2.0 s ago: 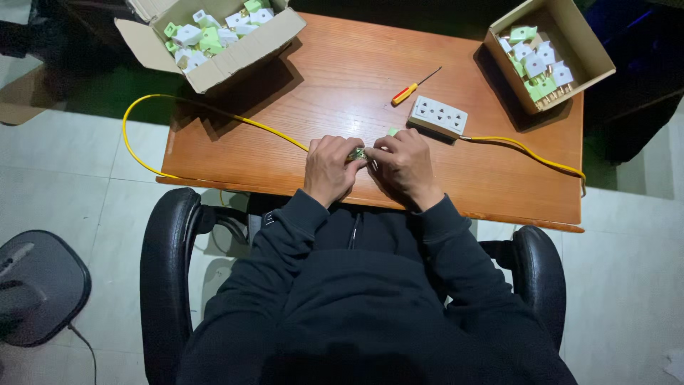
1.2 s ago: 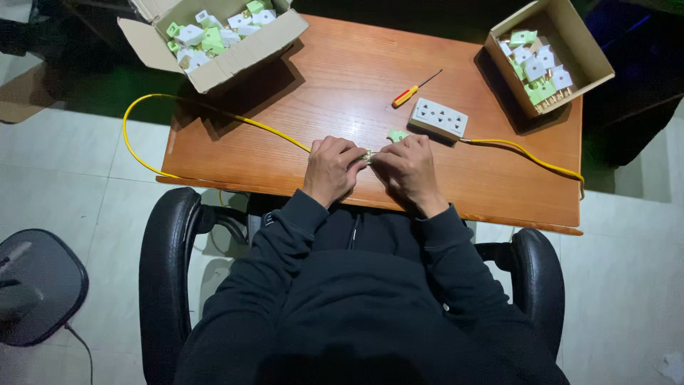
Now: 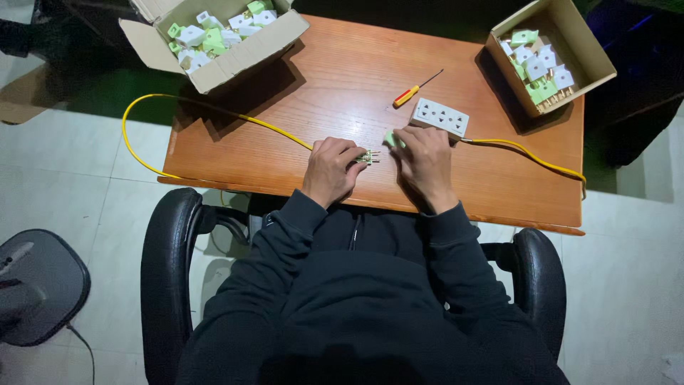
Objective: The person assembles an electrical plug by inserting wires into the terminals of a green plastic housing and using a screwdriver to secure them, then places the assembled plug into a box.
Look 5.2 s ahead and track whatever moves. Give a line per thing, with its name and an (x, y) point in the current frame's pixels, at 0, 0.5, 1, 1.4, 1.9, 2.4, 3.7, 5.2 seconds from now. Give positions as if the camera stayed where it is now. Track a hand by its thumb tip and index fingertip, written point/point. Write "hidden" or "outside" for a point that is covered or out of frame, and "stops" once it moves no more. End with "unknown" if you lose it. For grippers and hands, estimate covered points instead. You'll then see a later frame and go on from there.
green plug body with metal prongs: (366, 157) (357, 159) (353, 159) (352, 160) (364, 160) (371, 164) (315, 131) (347, 133)
green plug cover: (392, 141) (362, 154) (355, 155) (353, 157) (365, 157) (372, 162) (318, 130) (349, 132)
yellow and red screwdriver: (414, 92) (414, 92) (414, 92) (414, 92) (414, 92) (414, 92) (414, 92) (434, 84)
white power strip: (439, 119) (439, 119) (439, 119) (439, 119) (439, 119) (439, 119) (486, 104) (403, 125)
yellow cable: (219, 109) (218, 109) (218, 109) (219, 109) (222, 110) (227, 112) (216, 107) (237, 115)
left hand: (365, 165)/(364, 154) (362, 167)/(361, 154) (358, 169)/(357, 131) (356, 169)/(359, 136) (364, 165)/(364, 148) (365, 170)/(364, 166) (311, 130)/(318, 130) (345, 130)/(355, 129)
right hand: (392, 148)/(394, 133) (373, 161)/(367, 153) (365, 160)/(363, 159) (362, 166)/(357, 162) (365, 163)/(366, 148) (367, 173)/(371, 158) (474, 119)/(510, 90) (432, 89)/(447, 80)

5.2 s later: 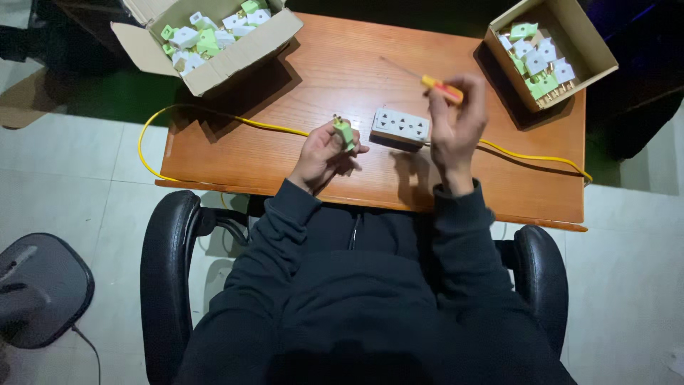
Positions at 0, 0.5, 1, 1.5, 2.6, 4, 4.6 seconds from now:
green plug body with metal prongs: (344, 134) (355, 131) (359, 128) (358, 127) (360, 119) stops
green plug cover: (346, 133) (355, 130) (359, 128) (358, 127) (360, 119) stops
yellow and red screwdriver: (431, 82) (391, 149) (395, 151) (380, 138) (395, 133) (396, 132) (402, 129)
left hand: (342, 131)/(352, 129) (362, 141)/(358, 132) (364, 139)/(356, 132) (365, 137)/(358, 130) (365, 130)/(357, 124) stops
right hand: (429, 87)/(443, 79) (395, 153)/(392, 145) (398, 159)/(394, 156) (383, 140)/(382, 135) (391, 136)/(408, 132) (386, 134)/(413, 136) (391, 130)/(418, 132)

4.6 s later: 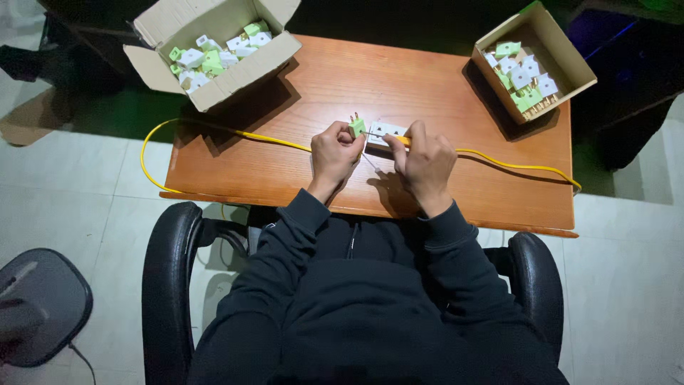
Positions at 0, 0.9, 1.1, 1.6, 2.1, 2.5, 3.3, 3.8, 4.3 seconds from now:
yellow and red screwdriver: (395, 139) (384, 132) (387, 134) (391, 134) (393, 138) (394, 135) (392, 137) (392, 138) (414, 133)
right hand: (385, 140)/(411, 142) (383, 137)/(383, 121) (375, 139)/(398, 130) (382, 139)/(400, 124) (383, 140)/(403, 134) (384, 141)/(403, 124) (384, 141)/(399, 134) (383, 141)/(406, 142) (403, 129)/(412, 127)

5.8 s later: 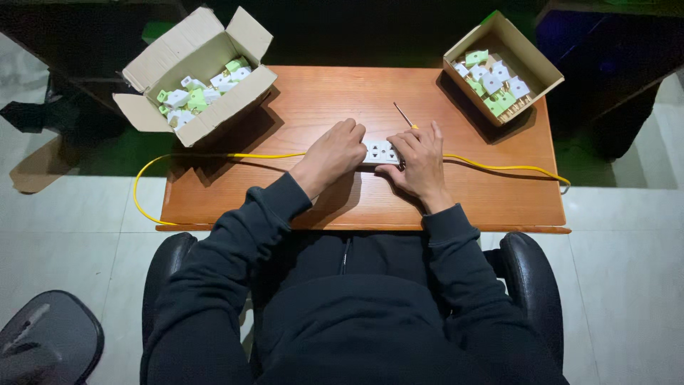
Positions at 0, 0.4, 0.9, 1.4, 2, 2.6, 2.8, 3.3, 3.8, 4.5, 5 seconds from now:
left hand: (361, 147)/(356, 150) (373, 143)/(374, 145) (355, 199)/(359, 195) (349, 188)/(348, 184) (348, 190)/(349, 185) (349, 190)/(350, 186) (349, 190)/(349, 186) (349, 189)/(349, 186) (349, 190)/(350, 186) (343, 178)/(341, 167) (360, 159)/(355, 138)

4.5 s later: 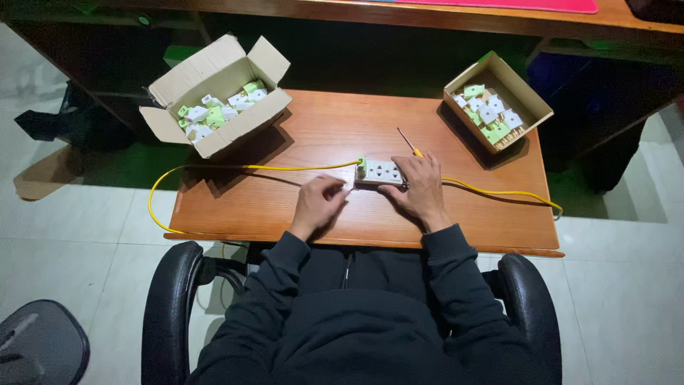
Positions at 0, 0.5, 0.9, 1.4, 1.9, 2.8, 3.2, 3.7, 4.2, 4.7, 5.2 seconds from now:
green plug body with metal prongs: (361, 168) (360, 166) (358, 162) (374, 164) (376, 169) stops
green plug cover: (362, 168) (361, 166) (359, 162) (375, 164) (378, 169) stops
left hand: (348, 194)/(346, 184) (364, 178)/(360, 158) (366, 175)/(360, 155) (377, 172)/(374, 157) (380, 179)/(379, 163) (344, 187)/(338, 160) stops

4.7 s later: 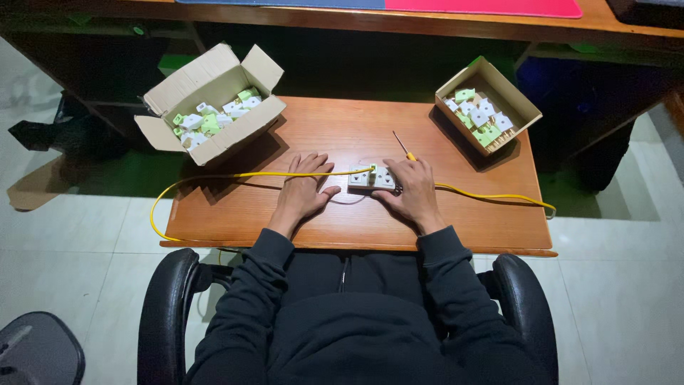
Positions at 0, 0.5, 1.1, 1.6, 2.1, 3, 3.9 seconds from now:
left hand: (340, 190)/(333, 165) (339, 190)/(333, 165) (340, 190)/(333, 165) (340, 190)/(333, 165) (340, 190)/(333, 165) (339, 190)/(333, 165) (359, 181)/(357, 158)

